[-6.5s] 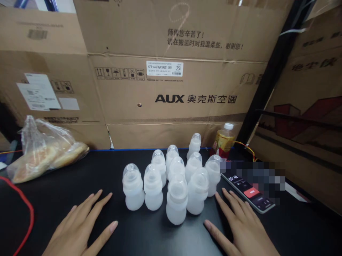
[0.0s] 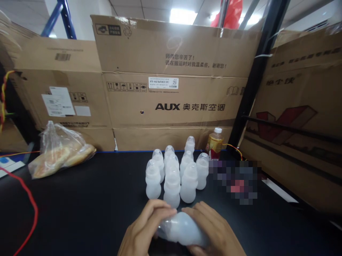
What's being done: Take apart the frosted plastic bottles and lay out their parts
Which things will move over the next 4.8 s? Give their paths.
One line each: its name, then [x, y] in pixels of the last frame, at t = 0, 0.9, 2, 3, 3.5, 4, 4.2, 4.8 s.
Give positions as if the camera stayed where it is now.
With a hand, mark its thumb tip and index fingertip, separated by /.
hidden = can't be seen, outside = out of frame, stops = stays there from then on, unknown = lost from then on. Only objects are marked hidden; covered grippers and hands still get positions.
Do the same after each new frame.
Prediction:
frosted plastic bottle body: [190, 230] [190, 230] [191, 232] [190, 230] [192, 219] [212, 204] [209, 202] [209, 203]
frosted screw collar with teat: [170, 228] [171, 228] [170, 227] [169, 227] [165, 219] [168, 220] [169, 219] [164, 208]
clear domed bottle cap: [161, 228] [161, 228] [159, 227] [158, 227] [159, 224] [167, 227] [169, 226] [171, 217]
left hand: [183, 254]/[175, 214] [180, 244]/[178, 219] [176, 231]/[172, 219] [175, 222]/[172, 229] [174, 228]/[167, 213] [176, 231]/[165, 237] [176, 231]/[171, 233] [163, 218]/[174, 221]
right hand: [188, 235]/[181, 215] [195, 236]/[182, 217] [194, 236]/[181, 216] [198, 239]/[182, 215] [191, 228]/[186, 208] [204, 199]/[211, 188] [201, 197]/[208, 187] [205, 202]/[221, 183]

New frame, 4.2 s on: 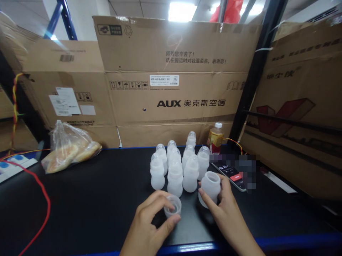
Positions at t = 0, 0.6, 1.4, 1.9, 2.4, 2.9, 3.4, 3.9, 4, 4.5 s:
frosted screw collar with teat: [173, 206] [168, 196] [182, 222] [177, 216] [175, 217] [176, 214] [176, 211] [172, 210] [171, 209] [164, 213]
clear domed bottle cap: [173, 211] [175, 203] [190, 227] [183, 219] [180, 220] [181, 216] [183, 214] [182, 212] [181, 211] [184, 211]
left hand: [180, 215]/[175, 217] [168, 203]/[178, 206] [188, 255]/[193, 246] [173, 228]/[178, 238] [176, 223]/[174, 233] [176, 208]/[175, 225] [179, 213]/[175, 220] [179, 208]/[171, 207] [175, 202]/[168, 200] [174, 205]/[178, 212]
right hand: [202, 187]/[208, 178] [205, 191]/[220, 173] [191, 230]/[180, 204] [186, 223]/[178, 209] [179, 215]/[173, 214] [180, 214]/[174, 211] [177, 216]/[175, 203] [183, 220]/[177, 203] [182, 220]/[176, 202] [183, 221]/[178, 199]

